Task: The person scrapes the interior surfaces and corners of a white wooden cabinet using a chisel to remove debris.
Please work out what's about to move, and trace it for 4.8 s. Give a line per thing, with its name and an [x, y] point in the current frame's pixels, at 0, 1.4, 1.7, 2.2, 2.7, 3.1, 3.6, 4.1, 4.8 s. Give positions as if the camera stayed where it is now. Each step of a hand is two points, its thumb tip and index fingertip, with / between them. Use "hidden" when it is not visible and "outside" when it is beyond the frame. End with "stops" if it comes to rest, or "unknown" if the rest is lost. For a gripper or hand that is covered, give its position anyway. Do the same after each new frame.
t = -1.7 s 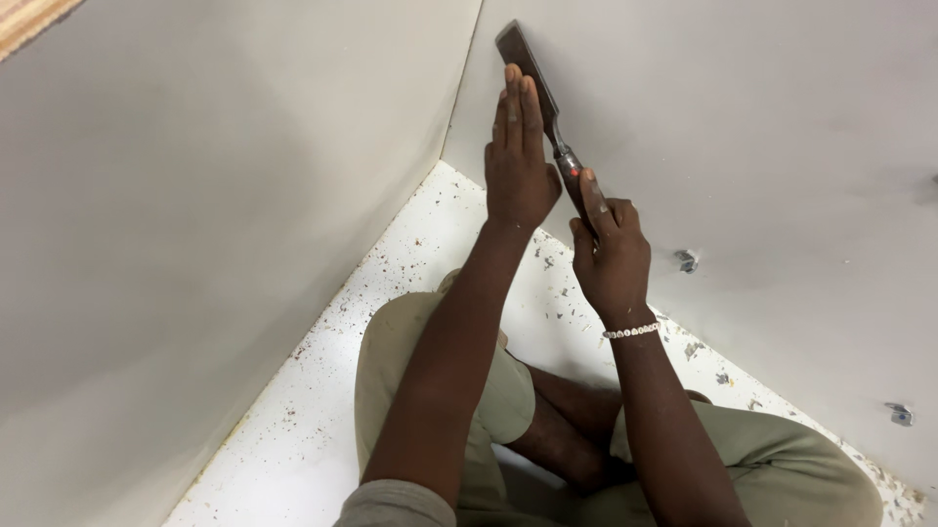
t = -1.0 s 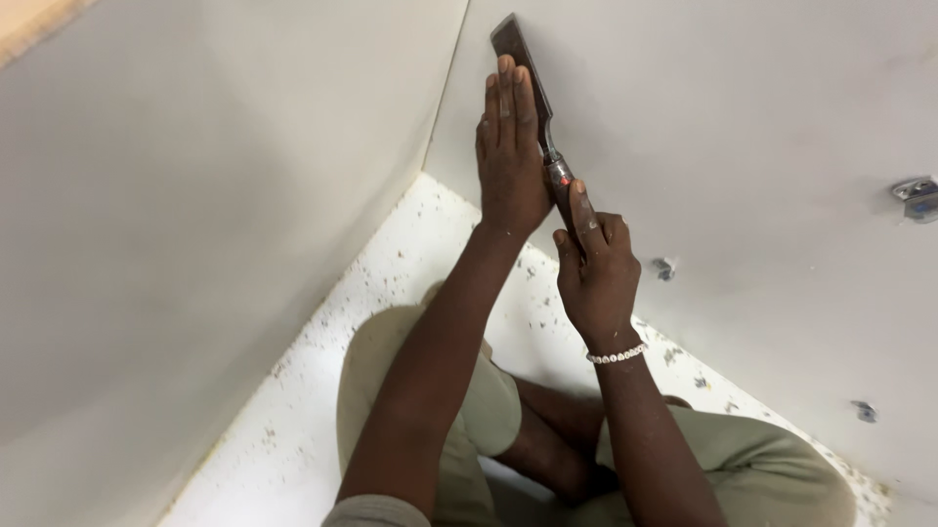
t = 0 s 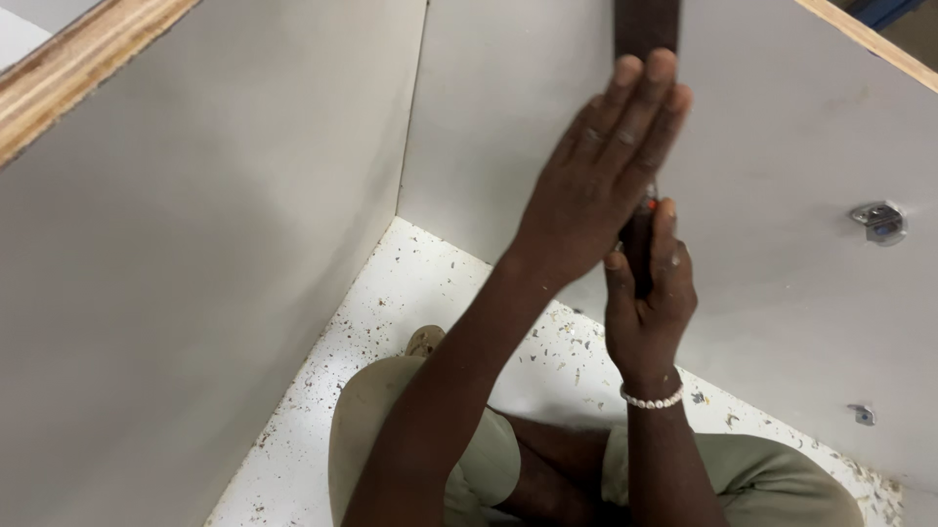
wide chisel with dark brown handle: [646, 154] [543, 86] [593, 115] [644, 182] [663, 202] [613, 199] [707, 234] [730, 224] [727, 272]
left hand: [614, 147]/[657, 112] [601, 116]/[524, 11] [644, 142]/[583, 54] [665, 202]/[664, 135] [658, 208]/[678, 147] [617, 217]/[626, 161] [698, 246]/[793, 198] [702, 233]/[808, 200] [696, 272]/[814, 252]
right hand: [612, 251]/[668, 206] [558, 219]/[571, 151] [605, 249]/[628, 187] [621, 290]/[662, 242] [640, 287]/[683, 246] [607, 285]/[648, 243] [657, 290]/[709, 262] [666, 298]/[709, 268] [672, 324]/[690, 294]

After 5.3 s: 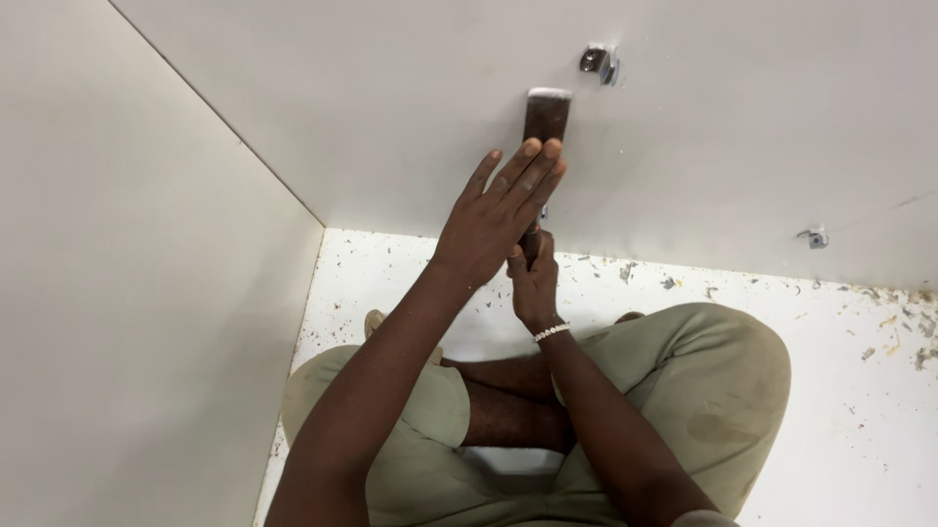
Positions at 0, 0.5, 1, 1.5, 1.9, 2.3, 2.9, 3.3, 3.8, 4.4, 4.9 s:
wide chisel with dark brown handle: [536, 190] [628, 167] [638, 135] [588, 126] [602, 76] [563, 49] [842, 74] [827, 64] outside outside outside
left hand: [516, 218]/[564, 153] [588, 178]/[669, 139] [587, 165]/[679, 103] [563, 190]/[542, 174] [556, 122]/[514, 123] [529, 82]/[474, 75] [805, 99]/[750, 68] [781, 94]/[724, 63] outside/[907, 80] outside outside
right hand: [512, 242]/[521, 235] [581, 221]/[581, 226] [592, 212]/[593, 210] [516, 212]/[499, 205] [585, 123]/[679, 49] [552, 127]/[631, 38] [725, 157]/outside [726, 173]/[914, 75] [868, 166]/outside outside outside

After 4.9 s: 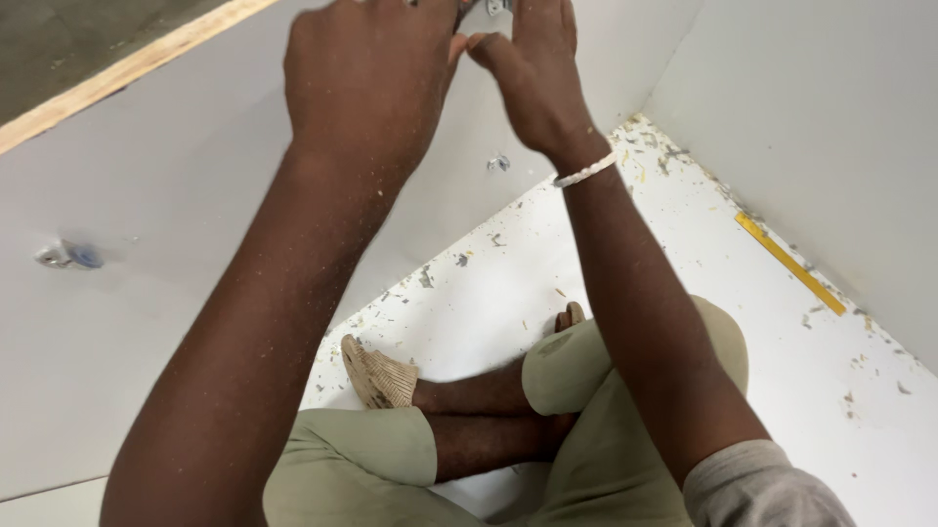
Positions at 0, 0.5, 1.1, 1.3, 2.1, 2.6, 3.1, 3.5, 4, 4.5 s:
wide chisel with dark brown handle: [469, 3] outside outside outside outside [446, 157] [436, 201] [460, 193] [499, 162] [430, 194]
left hand: [467, 48]/[429, 1] [475, 68]/[440, 44] [455, 98]/[433, 17] [474, 60]/outside [545, 82]/[542, 14] [423, 235]/[401, 184] [411, 266]/[387, 244] [427, 284]/[411, 243] [446, 252]/[447, 219] [338, 284]/[360, 248]

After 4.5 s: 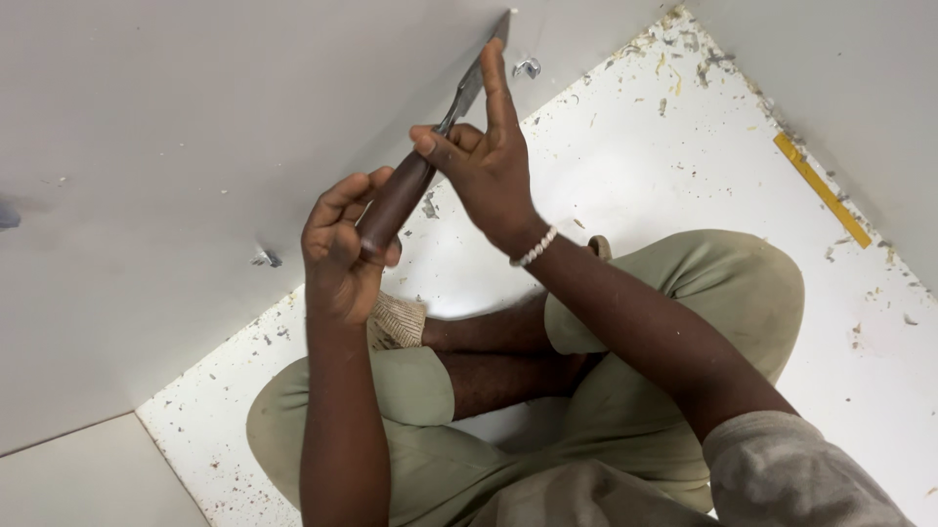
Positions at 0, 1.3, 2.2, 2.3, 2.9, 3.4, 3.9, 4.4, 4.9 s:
wide chisel with dark brown handle: [456, 111] [463, 181] [457, 184] [456, 184] [454, 182] [402, 165] [395, 141] [298, 158] [258, 182]
left hand: [345, 233]/[366, 183] [462, 245]/[432, 258] [465, 239]/[440, 249] [466, 238]/[438, 250] [468, 240]/[436, 252] [418, 230]/[425, 224] [381, 218]/[406, 181] [321, 227]/[360, 204] [287, 238]/[339, 221]
right hand: [425, 143]/[496, 57] [511, 83]/[504, 74] [555, 62]/[501, 52] [540, 70]/[495, 50] [613, 29]/[585, 60] [402, 205]/[377, 182] [391, 199]/[372, 208] [310, 223]/[323, 216] [261, 251]/[284, 237]

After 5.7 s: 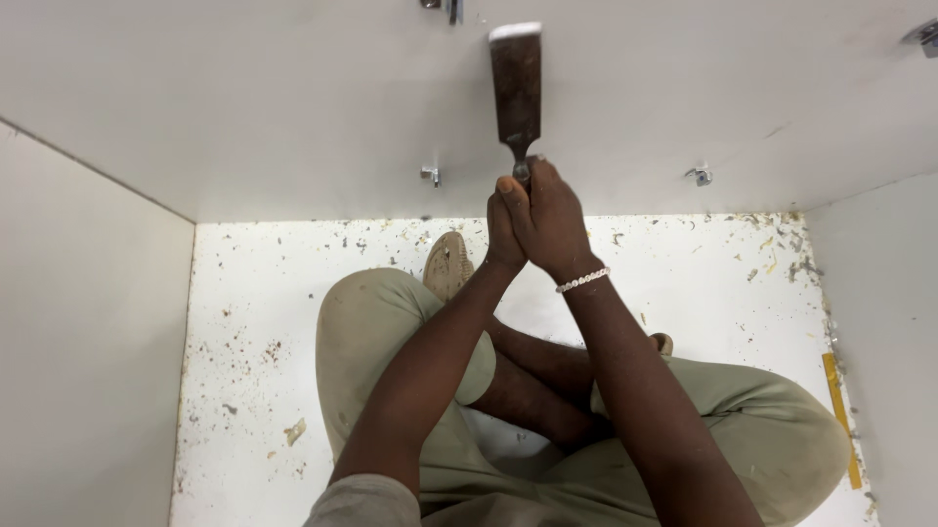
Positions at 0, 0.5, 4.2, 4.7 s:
wide chisel with dark brown handle: [519, 145] [538, 127] outside [924, 144]
left hand: [510, 183]/[539, 201] [511, 167]/[537, 188] outside [894, 188]/[849, 183]
right hand: [501, 177]/[521, 177] [509, 164]/[526, 169] outside outside

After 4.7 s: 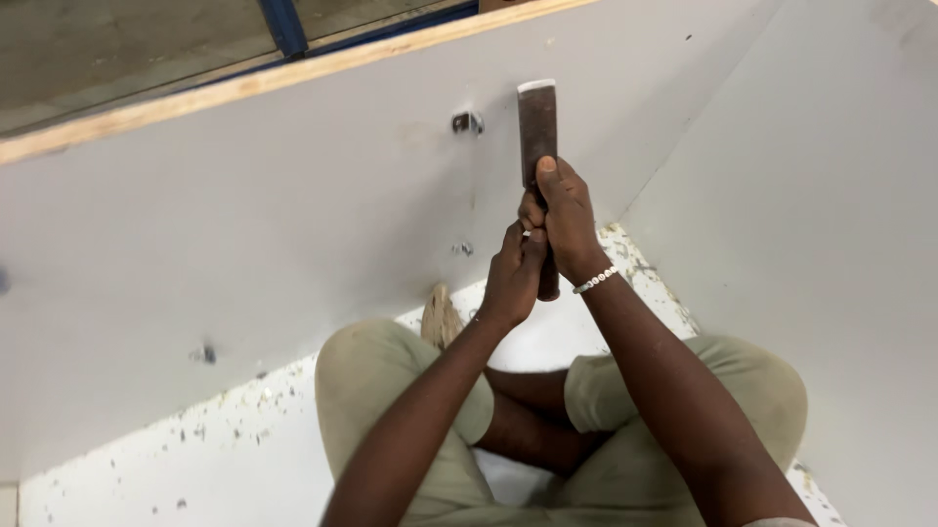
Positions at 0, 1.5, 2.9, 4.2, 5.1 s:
wide chisel with dark brown handle: [542, 187] [535, 180] [567, 215] [505, 262] [619, 168]
left hand: [545, 228]/[539, 225] [521, 212]/[520, 191] [550, 243]/[528, 242] [495, 277]/[489, 269] [581, 202]/[573, 190]
right hand: [552, 152]/[541, 186] [548, 148]/[530, 173] [580, 208]/[582, 212] [486, 265]/[515, 266] [584, 185]/[642, 153]

